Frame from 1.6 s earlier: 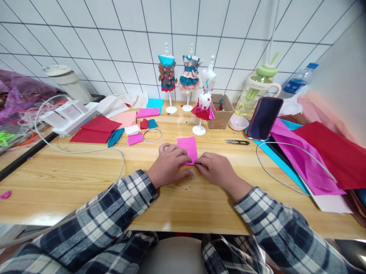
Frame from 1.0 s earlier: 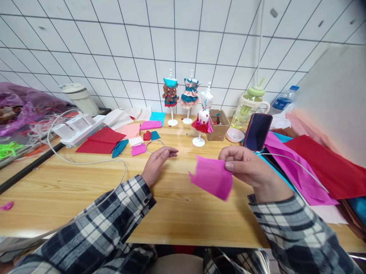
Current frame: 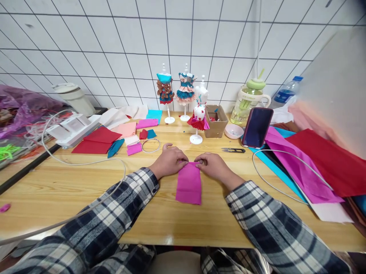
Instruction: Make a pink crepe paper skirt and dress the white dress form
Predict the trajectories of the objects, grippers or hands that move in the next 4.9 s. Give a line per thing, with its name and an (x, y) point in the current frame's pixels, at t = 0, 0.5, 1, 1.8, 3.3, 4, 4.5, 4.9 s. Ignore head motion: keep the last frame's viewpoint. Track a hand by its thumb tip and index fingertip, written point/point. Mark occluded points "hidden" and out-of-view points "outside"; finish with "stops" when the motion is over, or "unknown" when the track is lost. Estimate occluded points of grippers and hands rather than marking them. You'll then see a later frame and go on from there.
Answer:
pink crepe paper sheet: (189, 183) (187, 183) (188, 184) (192, 186) (186, 182) (193, 151) (186, 189) (194, 174)
left hand: (187, 163)/(188, 163) (184, 164)/(186, 165) (184, 164)/(186, 165) (185, 167)/(188, 170) (190, 165)/(189, 166) (195, 161)/(198, 164) (184, 182)/(177, 188) (192, 162)/(198, 162)
right hand: (197, 165)/(195, 163) (198, 166)/(196, 164) (199, 166)/(197, 165) (205, 165)/(201, 165) (194, 168)/(194, 163) (193, 166)/(193, 166) (191, 174)/(185, 171) (197, 161)/(196, 161)

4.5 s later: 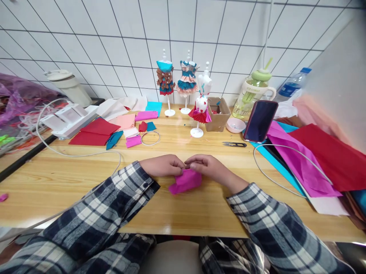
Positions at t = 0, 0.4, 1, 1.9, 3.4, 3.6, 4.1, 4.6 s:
pink crepe paper sheet: (186, 181) (195, 167) (192, 165) (202, 167) (192, 151) stops
left hand: (185, 175)/(177, 180) (193, 154)/(199, 155) (192, 151)/(192, 150) (202, 162)/(201, 161) (193, 166)/(191, 166) (194, 166)/(191, 163) (190, 164)/(190, 162) (189, 160)/(189, 160)
right hand: (191, 166)/(185, 164) (198, 154)/(197, 154) (199, 152)/(198, 152) (204, 152)/(206, 143) (199, 165)/(194, 161) (199, 163)/(196, 164) (198, 162)/(195, 161) (198, 161)/(196, 160)

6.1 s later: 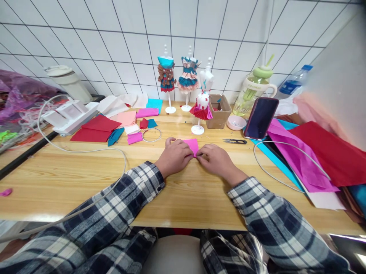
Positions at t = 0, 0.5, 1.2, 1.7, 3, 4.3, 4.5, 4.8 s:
pink crepe paper sheet: (192, 146) (202, 163) (192, 166) (190, 169) (191, 169) (189, 165) (185, 152) (188, 151)
left hand: (193, 156)/(192, 157) (177, 132)/(183, 141) (187, 144)/(184, 148) (191, 154)/(190, 156) (186, 158)/(190, 162) (192, 155)/(192, 156) (188, 149)/(191, 140) (180, 141)/(180, 136)
right hand: (198, 157)/(196, 156) (206, 162)/(204, 161) (201, 159)/(199, 158) (198, 155)/(196, 153) (205, 158)/(199, 160) (197, 155)/(197, 156) (200, 153)/(198, 154) (195, 159)/(196, 161)

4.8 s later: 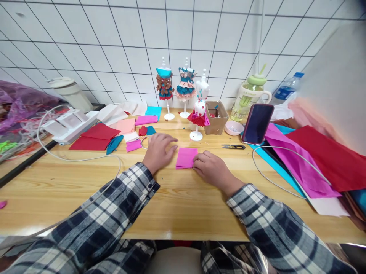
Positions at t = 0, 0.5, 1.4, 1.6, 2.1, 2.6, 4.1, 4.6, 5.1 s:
left hand: (179, 148)/(178, 143) (188, 166)/(189, 168) (188, 162)/(188, 162) (187, 162)/(186, 162) (187, 159)/(187, 159) (188, 162)/(189, 154) (193, 163)/(189, 154) (187, 155)/(186, 156) (189, 157)/(185, 151)
right hand: (194, 166)/(195, 168) (194, 169)/(193, 163) (197, 163)/(196, 161) (197, 162)/(197, 159) (199, 158)/(199, 156) (196, 162)/(195, 153) (199, 157)/(201, 152) (199, 159)/(196, 154) (200, 159)/(197, 160)

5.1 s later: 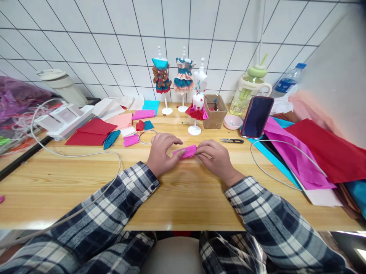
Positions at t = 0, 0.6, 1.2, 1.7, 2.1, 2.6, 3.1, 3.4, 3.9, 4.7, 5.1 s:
thin white tape roll: (148, 137) (148, 137) (148, 137) (157, 137) (180, 147) (178, 154) (178, 157) (160, 139) (148, 139) stops
small folded pink paper: (131, 140) (131, 140) (131, 140) (145, 144) (158, 149) (161, 147) (161, 147) (164, 150) (155, 140) stops
small strip of white tape: hidden hidden hidden hidden hidden hidden hidden hidden (193, 156) (185, 160) (186, 152)
left hand: (186, 151)/(183, 145) (192, 170)/(191, 154) (170, 144)/(170, 143) (156, 146)/(157, 147) (180, 161)/(188, 157) (183, 162)/(179, 166) (183, 162)/(178, 169) (162, 143)/(163, 150) (151, 139)/(151, 133) (185, 160)/(185, 164) (179, 155)/(190, 155)
right hand: (198, 153)/(194, 154) (200, 162)/(197, 159) (200, 166)/(194, 159) (201, 153)/(197, 147) (192, 157)/(190, 153) (187, 160)/(186, 157) (187, 162)/(185, 164) (191, 159)/(191, 161) (194, 157)/(194, 158) (189, 160)/(188, 160) (191, 158)/(187, 156)

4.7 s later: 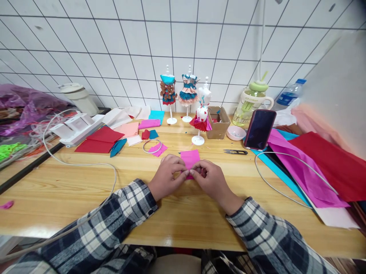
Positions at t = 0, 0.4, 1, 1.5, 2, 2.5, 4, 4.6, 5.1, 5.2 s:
small strip of white tape: (189, 170) (191, 163) (191, 169) (192, 165) (188, 171) (186, 169) hidden hidden hidden hidden
left hand: (189, 171)/(189, 174) (184, 165)/(194, 166) (190, 171)/(194, 170) (190, 175)/(197, 168) (187, 170)/(188, 172) (184, 169)/(189, 171) (181, 164)/(187, 165) (180, 164)/(186, 164) (183, 166)/(187, 168) (186, 167)/(189, 168)
right hand: (193, 171)/(192, 171) (195, 169)/(191, 166) (194, 169)/(192, 170) (195, 170)/(192, 167) (191, 172)/(186, 171) (191, 173)/(186, 170) (226, 114)/(223, 112) (189, 163)/(187, 160) (189, 165)/(189, 166) (191, 165)/(190, 167)

